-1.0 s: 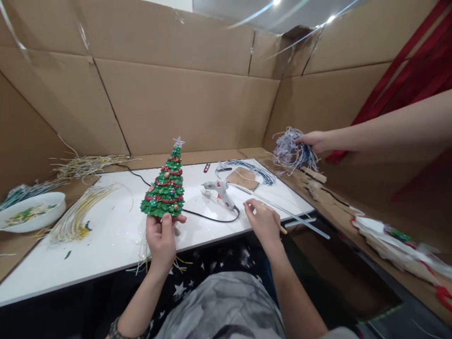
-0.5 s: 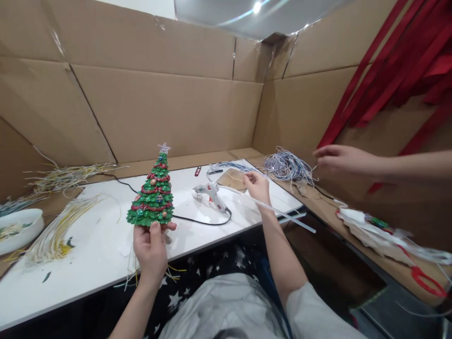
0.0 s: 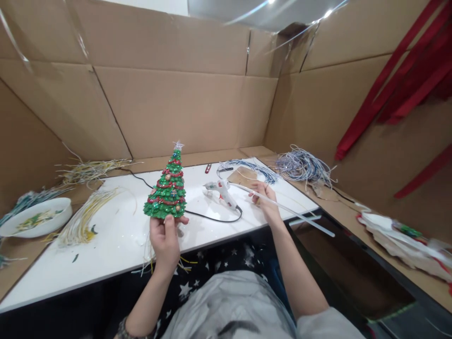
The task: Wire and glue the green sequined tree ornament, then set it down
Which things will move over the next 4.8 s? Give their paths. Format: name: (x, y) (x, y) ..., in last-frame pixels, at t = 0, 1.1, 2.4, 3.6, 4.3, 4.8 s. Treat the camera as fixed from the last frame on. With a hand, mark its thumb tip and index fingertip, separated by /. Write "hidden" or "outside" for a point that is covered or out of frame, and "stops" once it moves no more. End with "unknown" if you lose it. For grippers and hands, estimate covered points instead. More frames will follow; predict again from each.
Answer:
green sequined tree ornament: (168, 190) (168, 189) (167, 191) (129, 181) (56, 200) (78, 198)
wooden-handled awl: hidden (265, 193) (254, 208) stops
left hand: (171, 213)/(168, 210) (171, 213)/(169, 211) (173, 228)/(173, 224) (105, 217)/(111, 203) (36, 228)/(28, 222) (66, 217)/(65, 208)
right hand: (257, 181)/(253, 186) (270, 182)/(265, 190) (233, 234)/(233, 244) (120, 150)/(131, 159) (128, 204)/(134, 201) (142, 186)/(145, 184)

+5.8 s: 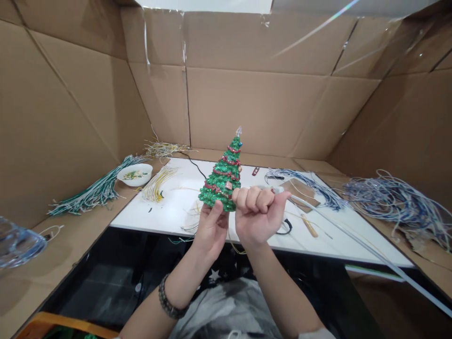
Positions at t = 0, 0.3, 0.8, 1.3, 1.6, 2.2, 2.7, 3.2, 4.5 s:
green sequined tree ornament: (224, 179) (225, 179) (233, 181) (238, 183) (242, 182) (261, 179) (249, 183) (233, 184) (227, 183)
thin yellow and white wire: hidden (276, 252) (258, 248) (274, 233) (273, 221) hidden hidden hidden hidden
left hand: (223, 195)/(220, 206) (224, 196)/(221, 194) (227, 193)/(221, 190) (238, 204)/(233, 194) (231, 200)/(227, 202) (209, 193)/(208, 189) (234, 196)/(234, 202) (231, 193)/(223, 205) (230, 193)/(220, 205)
right hand: (292, 186)/(261, 214) (240, 195)/(216, 179) (243, 184)/(251, 160) (242, 176)/(258, 165) (246, 177)/(262, 166) (268, 175)/(286, 164) (252, 179)/(268, 166) (236, 200)/(230, 199) (236, 194)/(229, 198)

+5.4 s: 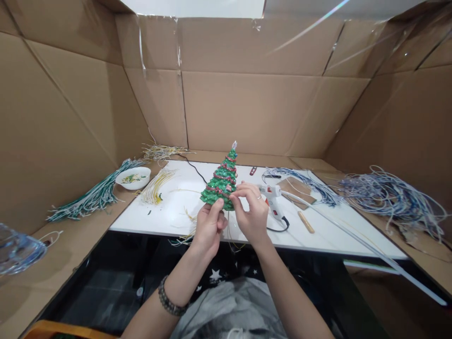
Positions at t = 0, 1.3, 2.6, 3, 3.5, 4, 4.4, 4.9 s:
green sequined tree ornament: (222, 183) (223, 184) (228, 187) (225, 185) (226, 187) (229, 188) (227, 190) (217, 187)
left hand: (230, 197)/(220, 209) (234, 199)/(224, 214) (218, 191)/(215, 196) (219, 194)/(218, 198) (224, 197)/(222, 200) (221, 196)/(221, 201) (215, 196)/(219, 197) (201, 193)/(202, 194)
right hand: (234, 194)/(232, 200) (235, 202)/(231, 203) (269, 206)/(273, 206) (234, 198)/(223, 194) (230, 198)/(229, 206) (229, 198)/(233, 208) (246, 201)/(242, 206) (270, 203)/(281, 197)

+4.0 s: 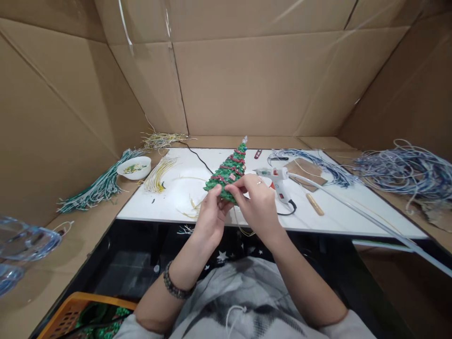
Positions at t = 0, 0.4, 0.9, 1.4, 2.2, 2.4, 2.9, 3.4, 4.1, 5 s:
green sequined tree ornament: (230, 173) (228, 176) (218, 173) (210, 170) stops
white hot glue gun: (278, 179) (278, 179) (279, 179) (273, 189) (258, 217) (258, 217) (257, 216) (258, 216) (257, 217) (261, 212)
left hand: (222, 182)/(222, 187) (216, 182)/(219, 183) (201, 180)/(202, 181) (199, 179)/(195, 181) (207, 176)/(206, 182) (208, 176)/(206, 181) (206, 178)/(205, 181) (206, 176)/(206, 182) (205, 178)/(206, 182) (201, 179)/(202, 179)
right hand: (230, 184)/(234, 194) (248, 186)/(244, 191) (275, 186)/(287, 180) unknown

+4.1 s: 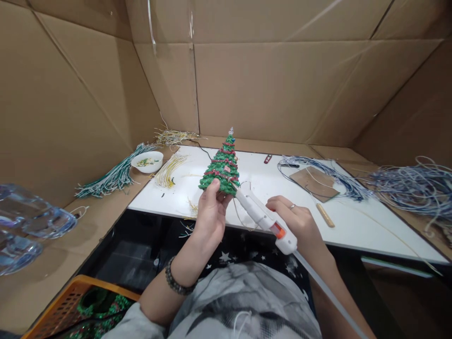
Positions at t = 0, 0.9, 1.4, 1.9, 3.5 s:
green sequined tree ornament: (222, 169) (222, 170) (224, 169) (226, 169) (253, 174)
white hot glue gun: (267, 220) (271, 215) (296, 182) (287, 185) (294, 188)
left hand: (218, 176)/(218, 180) (214, 177)/(215, 177) (213, 177)/(214, 178) (214, 176)/(214, 177) (251, 189)/(246, 185)
right hand: (273, 209)/(265, 216) (276, 210)/(264, 209) (286, 185)/(285, 200) (281, 185)/(283, 194) (268, 167)/(252, 169)

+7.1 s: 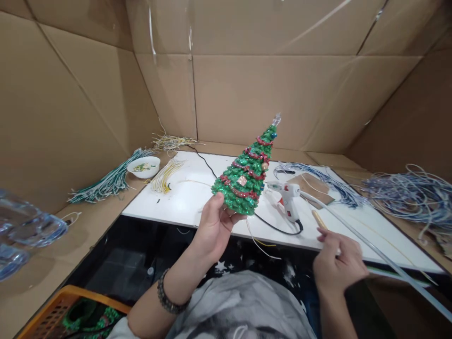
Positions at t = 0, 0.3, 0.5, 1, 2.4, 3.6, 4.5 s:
green sequined tree ornament: (246, 175) (242, 171) (240, 173) (226, 164) (217, 161) (233, 171) (240, 173)
wooden-handled awl: (319, 220) (319, 220) (319, 220) (319, 220) (319, 220) (412, 318) (297, 214)
left hand: (231, 189)/(231, 192) (224, 183)/(226, 189) (219, 182)/(223, 186) (200, 175)/(208, 174) (190, 174)/(199, 175) (212, 178)/(214, 182) (225, 187)/(225, 190)
right hand: (331, 231)/(315, 232) (322, 230)/(329, 260) (348, 281)/(316, 298) (256, 178)/(250, 172) (287, 221)/(283, 219) (397, 307)/(359, 319) (296, 190)/(267, 207)

